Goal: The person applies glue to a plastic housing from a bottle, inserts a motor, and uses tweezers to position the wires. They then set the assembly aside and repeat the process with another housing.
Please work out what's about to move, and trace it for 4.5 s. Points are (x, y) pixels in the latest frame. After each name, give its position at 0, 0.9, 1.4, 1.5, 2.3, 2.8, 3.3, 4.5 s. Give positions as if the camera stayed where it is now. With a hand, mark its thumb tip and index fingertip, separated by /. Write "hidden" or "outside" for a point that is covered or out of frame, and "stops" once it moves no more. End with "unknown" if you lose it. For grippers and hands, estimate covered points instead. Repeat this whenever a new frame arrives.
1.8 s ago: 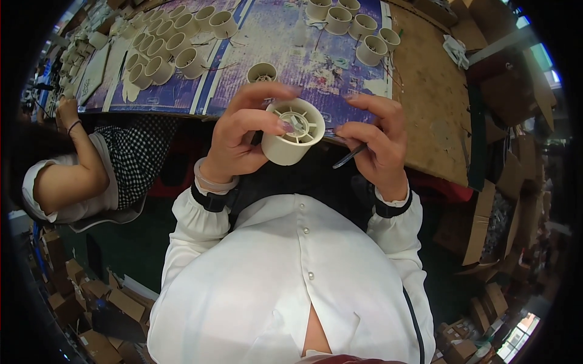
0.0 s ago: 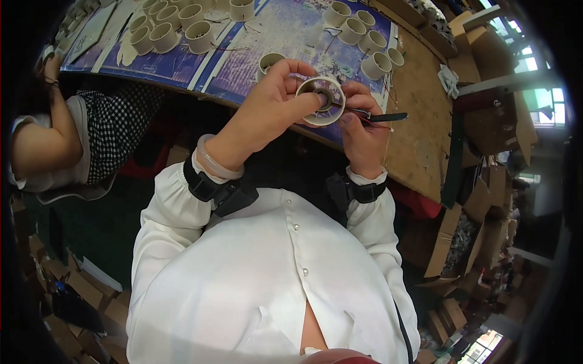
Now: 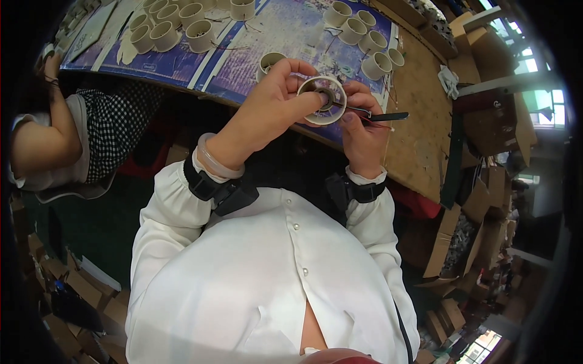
white cylindrical plastic motor housing: (321, 100) (319, 97) (304, 87) (303, 87) (310, 98) (310, 106) (296, 88) (288, 98)
dark green tweezers: (380, 116) (377, 123) (370, 136) (366, 138) (353, 135) (357, 136) (346, 138) (403, 125)
left hand: (322, 97)/(317, 74) (325, 130)/(324, 68) (307, 106)/(311, 61) (307, 108)/(310, 61) (319, 125)/(322, 71) (318, 131)/(323, 82) (312, 109)/(307, 63) (301, 114)/(295, 76)
right hand: (342, 114)/(349, 95) (338, 108)/(346, 103) (331, 112)/(342, 104) (328, 114)/(336, 106) (324, 123)/(335, 110) (333, 116)/(335, 112) (318, 113)/(324, 109) (385, 119)/(379, 110)

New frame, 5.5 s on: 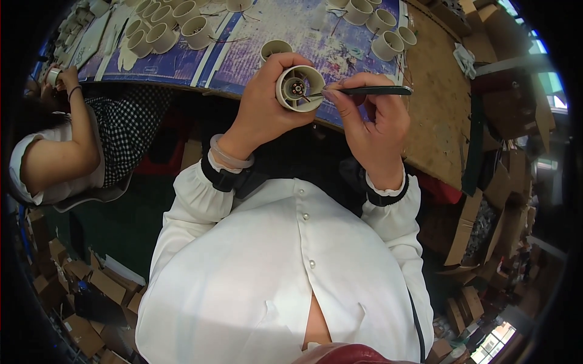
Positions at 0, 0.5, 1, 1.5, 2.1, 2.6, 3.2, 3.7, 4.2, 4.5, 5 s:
dark green tweezers: (360, 91) (369, 92) (362, 87) (359, 87) (358, 93) (358, 92) (343, 103) (354, 96) (349, 101) (351, 106) (350, 105)
right hand: (333, 90)/(345, 79) (336, 91)/(351, 82) (334, 89)/(351, 77) (330, 86)/(348, 80) (329, 91)/(346, 82) (329, 91)/(344, 81) (317, 95)/(328, 91) (323, 93)/(336, 90) (318, 96)/(329, 92) (321, 98)/(335, 95) (319, 99)/(333, 95)

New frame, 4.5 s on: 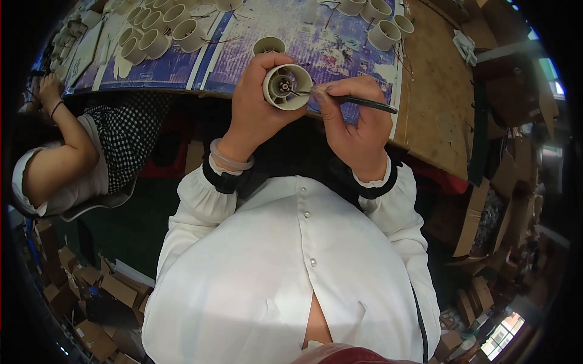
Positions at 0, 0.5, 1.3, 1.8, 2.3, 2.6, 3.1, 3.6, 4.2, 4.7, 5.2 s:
white cylindrical plastic motor housing: (287, 87) (290, 91) (339, 75) (340, 64) stops
white cylindrical plastic motor housing: (383, 35) (383, 35) (383, 35) (383, 35) (383, 36) (392, 32) (333, 74) (314, 76) (307, 73) (315, 88) (312, 87)
dark green tweezers: (348, 99) (346, 98) (365, 90) (357, 74) (392, 33) (408, 34) (416, 114) (387, 86) (374, 72) (378, 92) (371, 95)
left hand: (307, 100)/(289, 63) (308, 101)/(291, 66) (347, 106)/(340, 56) (332, 107)/(322, 46) (312, 93)/(300, 40) (303, 93)/(293, 43) (316, 74)/(324, 48) (276, 54)/(319, 59) (273, 49)/(319, 59) (305, 84)/(306, 58) (304, 85)/(310, 57)
right hand: (317, 93)/(330, 88) (315, 94)/(328, 88) (340, 103)/(357, 67) (352, 83)/(357, 64) (383, 38)/(398, 33) (388, 41)/(405, 36) (389, 96)/(409, 90) (346, 75)/(347, 60) (339, 66)/(338, 57) (349, 86)/(343, 78) (337, 90)/(335, 84)

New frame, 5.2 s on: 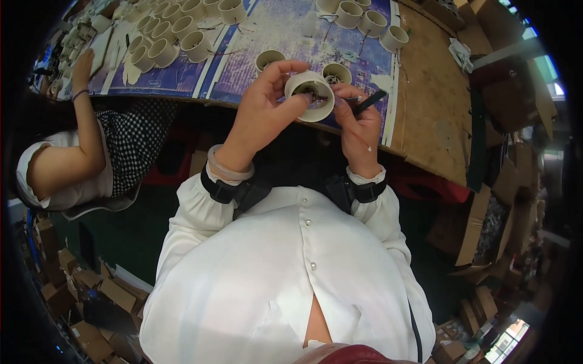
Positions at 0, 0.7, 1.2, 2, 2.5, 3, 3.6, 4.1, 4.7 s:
white cylindrical plastic motor housing: (310, 96) (303, 104) (325, 106) (325, 105) (324, 109) (316, 105) (319, 104) (316, 113) (307, 92)
dark green tweezers: (366, 104) (347, 161) (380, 138) (363, 132) (363, 145) (372, 140) (369, 154) (364, 142) (351, 156)
left hand: (302, 95)/(308, 69) (300, 86)/(313, 82) (321, 93)/(329, 76) (332, 130)/(329, 82) (330, 133)/(333, 83) (323, 133)/(325, 78) (324, 134)/(324, 75) (325, 141)/(324, 89) (319, 111)/(317, 72)
right hand: (334, 99)/(332, 94) (335, 123)/(339, 121) (347, 119)/(352, 115) (342, 115)/(350, 106) (339, 119)/(341, 116) (338, 121)/(341, 116) (333, 126)/(347, 117) (334, 120)/(342, 118) (328, 120)/(334, 118)

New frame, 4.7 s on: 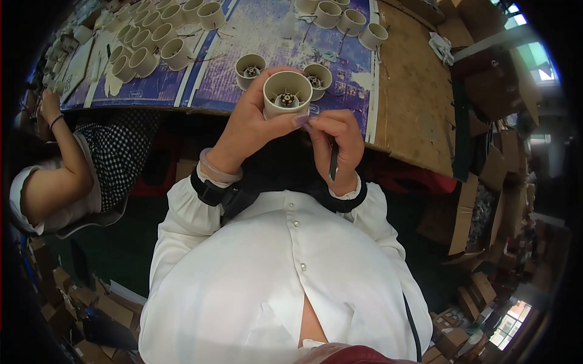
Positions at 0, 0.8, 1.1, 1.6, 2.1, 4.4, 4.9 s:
white cylindrical plastic motor housing: (287, 97) (253, 90) (255, 99) (275, 108) (277, 117) hidden (274, 110)
dark green tweezers: (334, 157) (325, 165) (388, 108) (407, 113) (347, 122) (336, 103) (342, 111)
left hand: (300, 116)/(296, 76) (279, 106)/(266, 69) (280, 113)/(264, 74) (292, 122)/(282, 86) (294, 132)/(285, 93) unknown
right hand: (309, 123)/(316, 121) (313, 135)/(317, 122) (370, 112)/(363, 102) (392, 114)/(397, 104) (306, 126)/(326, 115) (303, 106)/(316, 98) (302, 110)/(314, 103)

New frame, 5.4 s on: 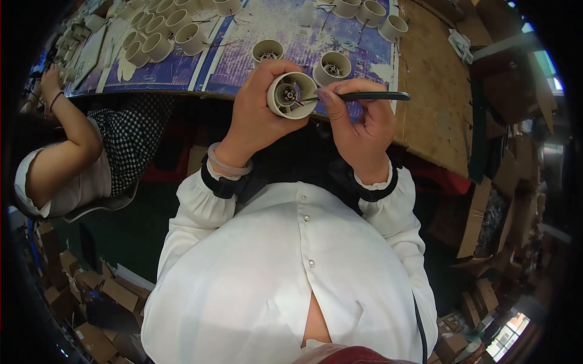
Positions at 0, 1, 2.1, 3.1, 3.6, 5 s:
dark green tweezers: (357, 96) (354, 96) (345, 100) (361, 95) (355, 93) hidden
right hand: (318, 94)/(330, 90) (321, 95)/(332, 89) (313, 96)/(327, 92) (320, 91)/(335, 87) (321, 93)/(333, 85) (322, 18)/(328, 6)

